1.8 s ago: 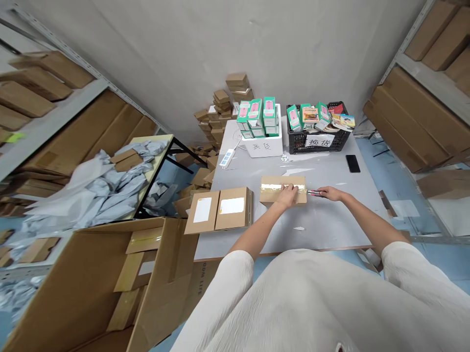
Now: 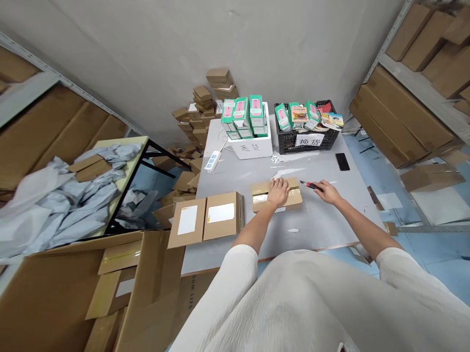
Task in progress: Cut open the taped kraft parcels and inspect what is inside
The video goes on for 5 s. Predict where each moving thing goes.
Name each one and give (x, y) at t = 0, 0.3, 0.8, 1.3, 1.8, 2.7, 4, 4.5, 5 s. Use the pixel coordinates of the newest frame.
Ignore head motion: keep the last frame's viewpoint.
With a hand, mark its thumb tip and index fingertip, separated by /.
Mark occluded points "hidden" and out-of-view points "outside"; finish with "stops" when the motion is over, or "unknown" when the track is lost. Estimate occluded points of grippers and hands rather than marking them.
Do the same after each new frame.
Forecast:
red and black utility knife: (312, 186) (313, 185) (316, 197) (320, 196) (318, 205) stops
left hand: (287, 190)/(288, 181) (287, 190)/(286, 182) (282, 202)/(281, 192) (281, 202)/(281, 193) (266, 202)/(264, 193) (262, 202)/(256, 187) (265, 201)/(265, 200) (267, 222)/(271, 210) (267, 222)/(275, 205)
right hand: (314, 190)/(310, 184) (314, 189)/(313, 185) (314, 201)/(316, 199) (316, 199)/(320, 196) (292, 191)/(289, 179) (296, 176)/(300, 170) (293, 186)/(291, 179) (290, 191)/(291, 178) (288, 195)/(292, 177)

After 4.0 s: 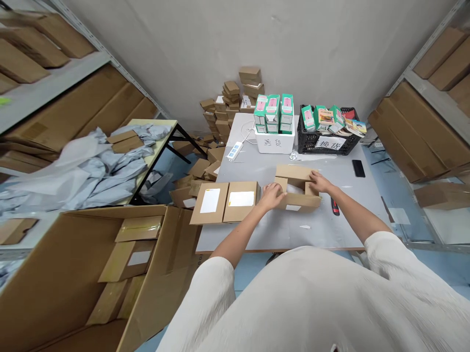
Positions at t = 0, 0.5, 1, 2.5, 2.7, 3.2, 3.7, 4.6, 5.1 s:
left hand: (283, 193)/(283, 192) (282, 214)/(287, 203) (282, 214)/(291, 199) (279, 211)/(285, 180) (280, 212)/(285, 182) stops
right hand: (309, 184)/(308, 178) (306, 189)/(308, 176) (303, 192)/(309, 176) (332, 192)/(334, 178) (331, 191)/(333, 180) (312, 188)/(306, 185) (287, 204)/(282, 203) (284, 204)/(278, 203) (287, 199)/(285, 199)

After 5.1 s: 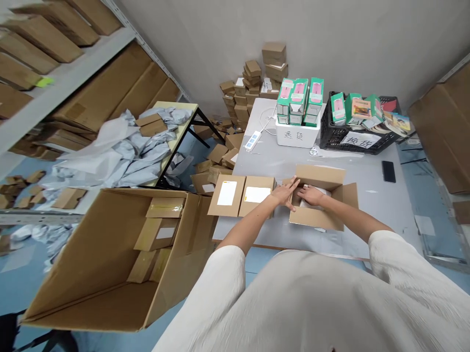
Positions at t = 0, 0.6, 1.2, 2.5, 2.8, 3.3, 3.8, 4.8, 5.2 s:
colorful children's book: hidden (311, 195) (316, 193) (320, 195) (323, 192) (327, 187) (339, 170) (319, 177) (320, 177)
white foam wrapping sleeve: (314, 197) (310, 199) (317, 198) (319, 199) (321, 198) (322, 201) (314, 199) (311, 203) (311, 203)
left hand: (296, 213)/(300, 180) (296, 211)/(301, 179) (297, 211)/(301, 178) (306, 195)/(301, 196) (307, 195)/(303, 196) (313, 188)/(307, 191) (305, 192)/(305, 183) (305, 163)/(305, 172) (312, 171)/(310, 166)
right hand: (304, 198)/(301, 197) (320, 190)/(319, 194) (322, 183)/(321, 185) (333, 181)/(327, 181) (337, 177)/(332, 176) (341, 172)/(336, 171) (365, 159)/(359, 157) (337, 167)/(340, 157) (329, 173)/(331, 172)

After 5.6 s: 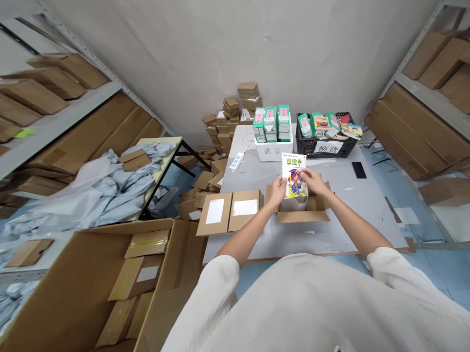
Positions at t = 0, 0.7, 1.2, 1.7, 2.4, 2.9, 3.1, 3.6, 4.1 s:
colorful children's book: (295, 177) (293, 177) (292, 176) (290, 179) (285, 176) (290, 178) (295, 174) (331, 158) (353, 141)
left hand: (289, 176)/(290, 177) (284, 178)/(282, 180) (290, 176)/(291, 177) (280, 173)/(281, 175) (289, 180)/(288, 178) (278, 175)/(281, 179) (283, 172)/(285, 176) (324, 156)/(322, 159) (351, 148)/(344, 149)
right hand: (299, 173)/(299, 175) (302, 179)/(302, 179) (297, 187)/(296, 189) (300, 183)/(301, 174) (293, 189)/(290, 184) (301, 189)/(300, 179) (312, 185)/(311, 175) (346, 167)/(343, 165) (365, 148)/(360, 149)

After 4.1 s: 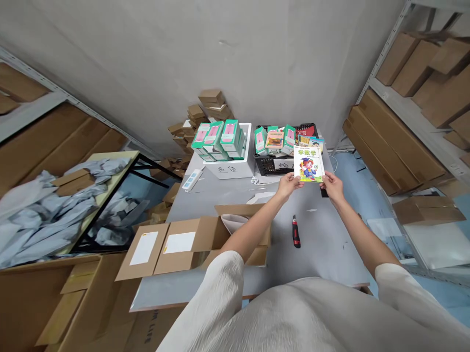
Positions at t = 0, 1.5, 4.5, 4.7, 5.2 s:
taped kraft cardboard box: (239, 237) (239, 237) (260, 203) (250, 195) (197, 190)
colorful children's book: (308, 165) (306, 141) (306, 146) stops
white foam wrapping sleeve: (234, 225) (234, 225) (241, 215) (224, 210) (136, 213)
left hand: (304, 175)/(300, 175) (302, 159)/(302, 157) (220, 222)/(216, 212) (203, 219)/(199, 212) (117, 230)/(116, 217)
right hand: (321, 175)/(321, 172) (316, 154)/(314, 150) (267, 212)/(273, 208) (253, 211)/(257, 203) (167, 214)/(175, 198)

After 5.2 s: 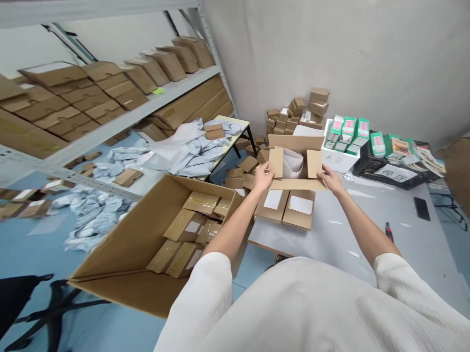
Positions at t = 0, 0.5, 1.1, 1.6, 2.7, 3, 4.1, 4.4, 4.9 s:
taped kraft cardboard box: (295, 164) (260, 159) (252, 159) stops
white foam wrapping sleeve: (292, 163) (251, 154) hidden hidden hidden hidden hidden hidden hidden
kraft parcel with white label: (300, 208) (300, 208) (300, 208) (299, 207) (327, 212) (347, 212) (341, 207) (342, 208) (342, 203)
left hand: (272, 171)/(271, 162) (236, 161)/(231, 155) (266, 178)/(268, 174) (286, 195)/(291, 191) (320, 230)/(326, 212) (341, 227)/(342, 212) (327, 213)/(328, 206) (325, 206)/(324, 197) (327, 197)/(321, 186)
right hand: (317, 172)/(317, 163) (279, 160)/(282, 154) (299, 175)/(298, 175) (306, 198)/(303, 194) (332, 212)/(330, 201) (349, 212)/(347, 201) (348, 212)/(354, 210) (353, 210)/(357, 202) (356, 203)/(362, 195)

